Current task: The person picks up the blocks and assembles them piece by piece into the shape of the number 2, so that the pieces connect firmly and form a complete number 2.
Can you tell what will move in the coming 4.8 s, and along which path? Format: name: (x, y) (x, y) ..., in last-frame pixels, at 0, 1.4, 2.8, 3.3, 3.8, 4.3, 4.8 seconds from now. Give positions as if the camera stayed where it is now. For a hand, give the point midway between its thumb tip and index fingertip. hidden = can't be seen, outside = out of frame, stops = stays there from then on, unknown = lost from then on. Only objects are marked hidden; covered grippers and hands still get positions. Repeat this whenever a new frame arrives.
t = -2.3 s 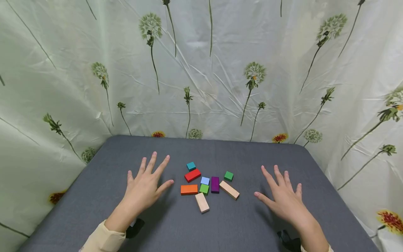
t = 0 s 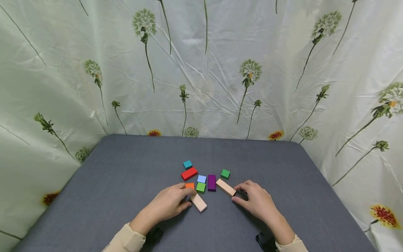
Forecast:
long tan wooden block: (226, 187) (226, 187) (226, 188) (229, 196) (228, 204) (226, 207) (222, 211)
left hand: (191, 203) (189, 208) (188, 208) (188, 209) (188, 209) (189, 211) (190, 212)
right hand: (232, 197) (233, 197) (234, 196) (237, 202) (238, 209) (235, 213) (232, 216)

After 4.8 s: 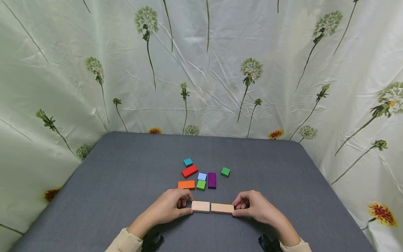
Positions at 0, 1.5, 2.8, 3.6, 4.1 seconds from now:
right hand: (232, 213) (230, 214) (232, 205) (215, 182) (212, 179)

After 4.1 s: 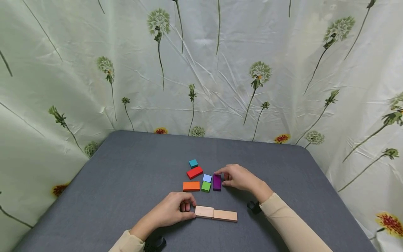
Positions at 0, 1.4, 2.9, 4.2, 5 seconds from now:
purple block: (217, 183) (209, 184) (206, 192) (202, 197) (202, 197)
right hand: (217, 181) (211, 183) (211, 191) (207, 196) (207, 187)

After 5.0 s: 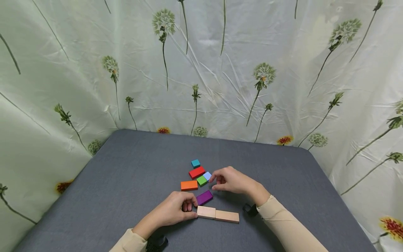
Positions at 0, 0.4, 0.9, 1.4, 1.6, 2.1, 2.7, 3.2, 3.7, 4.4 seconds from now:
orange block: (189, 185) (189, 185) (189, 185) (189, 185) (189, 185) (191, 184) (204, 179) (211, 179) (218, 178) (220, 182)
right hand: (209, 188) (203, 183) (191, 181) (187, 184) (188, 185) (191, 184) (205, 180) (212, 179) (219, 178) (221, 182)

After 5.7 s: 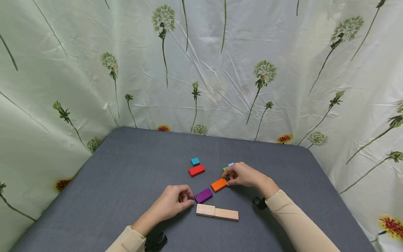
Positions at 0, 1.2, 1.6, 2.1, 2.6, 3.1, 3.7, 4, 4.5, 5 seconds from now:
right hand: (223, 183) (222, 186) (222, 186) (222, 186) (222, 184) (228, 173) stops

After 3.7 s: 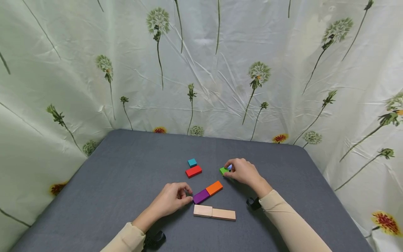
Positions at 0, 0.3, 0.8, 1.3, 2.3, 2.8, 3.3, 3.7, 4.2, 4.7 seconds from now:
light green square block: (224, 171) (224, 171) (224, 171) (223, 170) (223, 173) (222, 175) (222, 177) stops

